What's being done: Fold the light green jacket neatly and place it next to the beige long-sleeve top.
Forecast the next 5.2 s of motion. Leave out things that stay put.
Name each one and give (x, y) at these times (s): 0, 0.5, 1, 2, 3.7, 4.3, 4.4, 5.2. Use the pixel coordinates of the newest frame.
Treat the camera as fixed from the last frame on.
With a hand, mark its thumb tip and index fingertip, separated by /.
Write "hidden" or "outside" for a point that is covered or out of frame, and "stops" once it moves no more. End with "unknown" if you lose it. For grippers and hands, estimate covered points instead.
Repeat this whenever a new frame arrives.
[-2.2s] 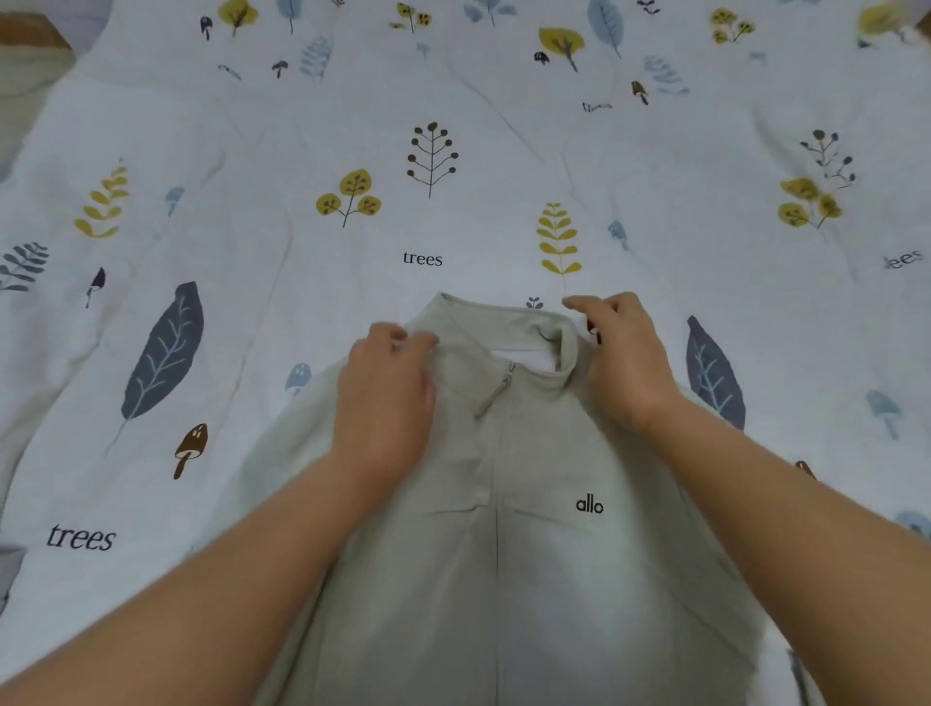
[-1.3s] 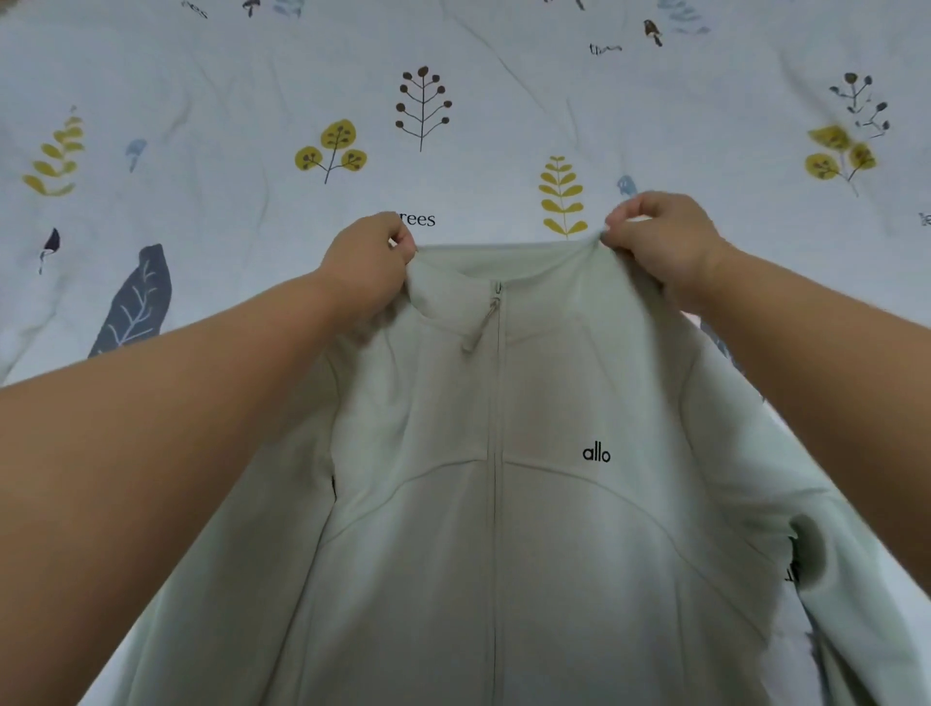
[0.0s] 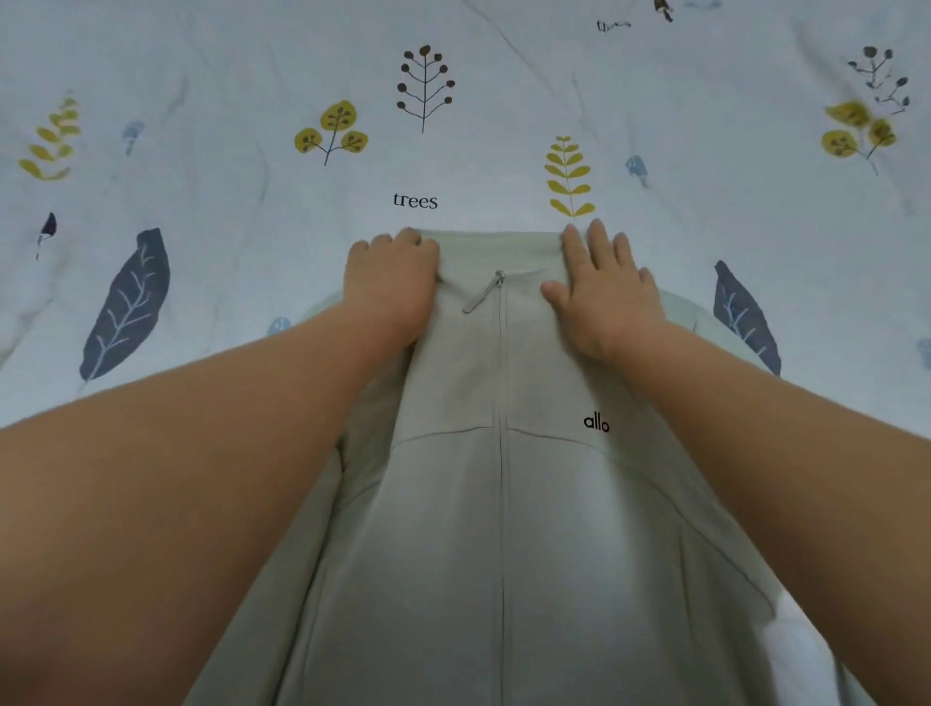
light green zip jacket: (503, 502) (501, 524) (526, 556) (541, 691) hidden hidden hidden hidden
left hand: (415, 266)/(420, 247) (432, 363)/(425, 316) (201, 671)/outside (285, 577)/(324, 559) unknown
right hand: (552, 275)/(575, 222) (517, 351)/(543, 307) outside/(298, 630) outside unknown

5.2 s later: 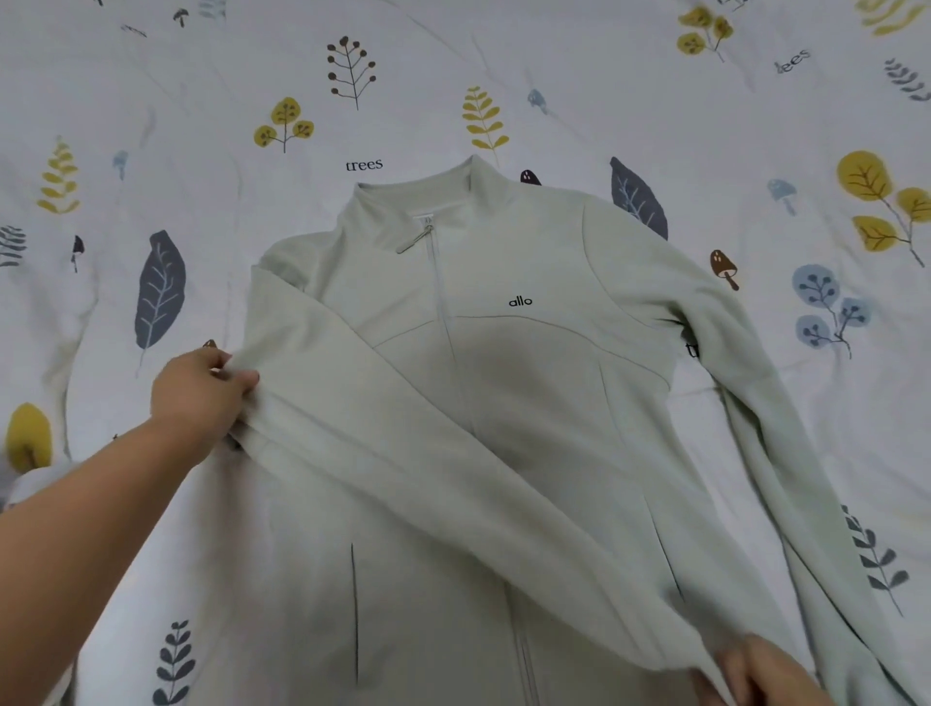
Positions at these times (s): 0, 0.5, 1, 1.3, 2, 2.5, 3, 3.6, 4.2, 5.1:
light green zip jacket: hidden (492, 458) (508, 459) (508, 471) (581, 563) (498, 490) (487, 459) (476, 438) (477, 432) (473, 428)

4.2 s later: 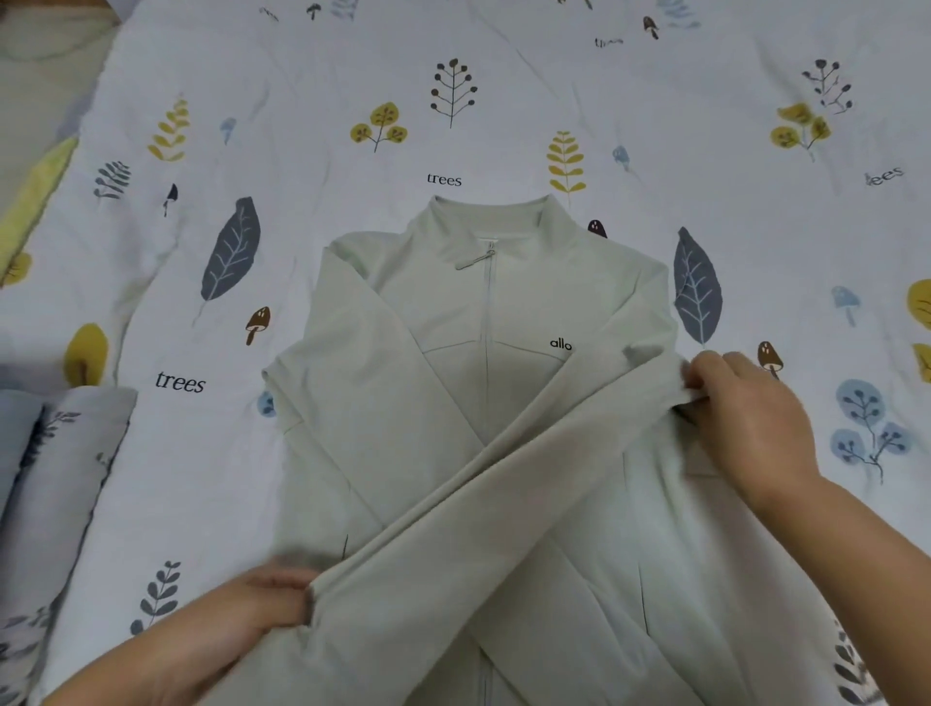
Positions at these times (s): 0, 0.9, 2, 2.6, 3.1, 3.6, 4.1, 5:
light green zip jacket: (492, 459) (488, 454) (489, 520) (488, 516) (485, 529) (498, 389) (499, 384) (496, 329)
left hand: (317, 649)/(352, 621) (334, 586)/(339, 540) (339, 704)/(348, 615) outside outside (261, 358)/(271, 376) (308, 328)/(307, 348) (316, 236)/(296, 224)
right hand: (703, 409)/(695, 395) (638, 298)/(661, 250) (628, 705)/(614, 613) outside/(658, 704) outside (693, 404)/(679, 416) (676, 378)/(671, 380) (692, 279)/(702, 283)

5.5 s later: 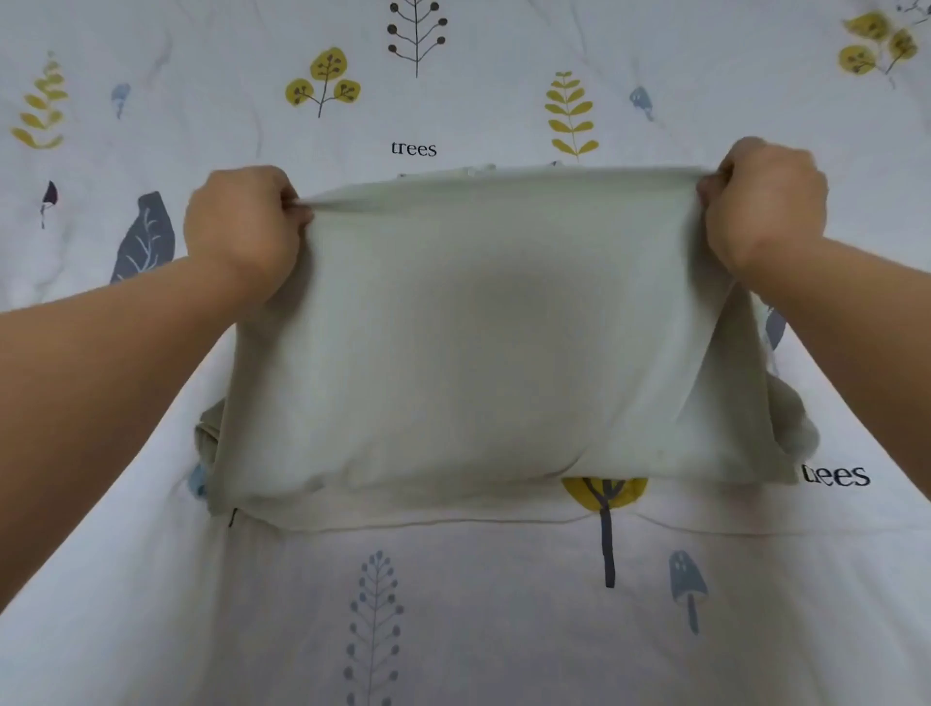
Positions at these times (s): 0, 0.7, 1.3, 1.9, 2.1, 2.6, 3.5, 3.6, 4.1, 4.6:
light green zip jacket: (502, 332) (499, 341) (495, 347) (502, 499) (502, 654) outside outside outside outside outside
left hand: (292, 195)/(282, 197) (269, 321)/(226, 310) (225, 434)/(205, 456) (211, 540)/(180, 539) outside outside/(460, 654) outside/(496, 653) outside (395, 677)/(346, 620) (200, 668)/(162, 631)
right hand: (719, 179)/(729, 183) (732, 359)/(762, 323) (750, 452)/(781, 455) (798, 576)/(798, 599) outside outside/(606, 649) outside outside outside/(348, 704) outside

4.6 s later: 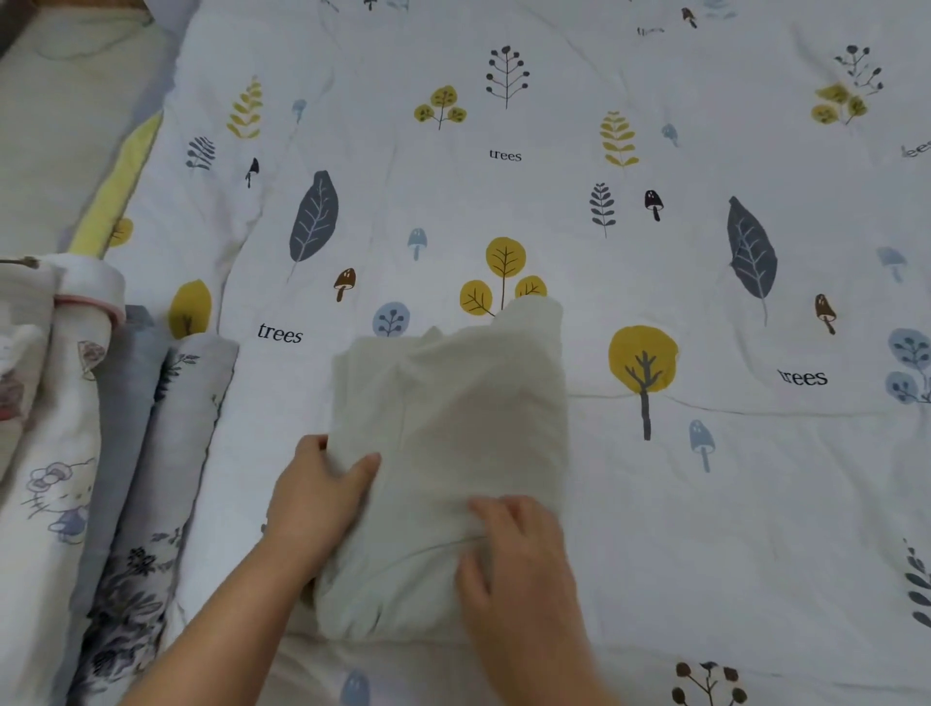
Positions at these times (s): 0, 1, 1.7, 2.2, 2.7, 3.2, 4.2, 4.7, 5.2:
light green zip jacket: (448, 477) (441, 490) (444, 493) (451, 503) (471, 500) hidden hidden hidden hidden
left hand: (373, 453)/(340, 438) (310, 481)/(295, 490) (368, 471)/(336, 459) (407, 495)/(396, 437) (355, 564)/(356, 432) unknown
right hand: (454, 539)/(455, 478) (509, 555)/(535, 498) (527, 489)/(567, 464) (510, 492)/(511, 448) (593, 514)/(578, 430) unknown

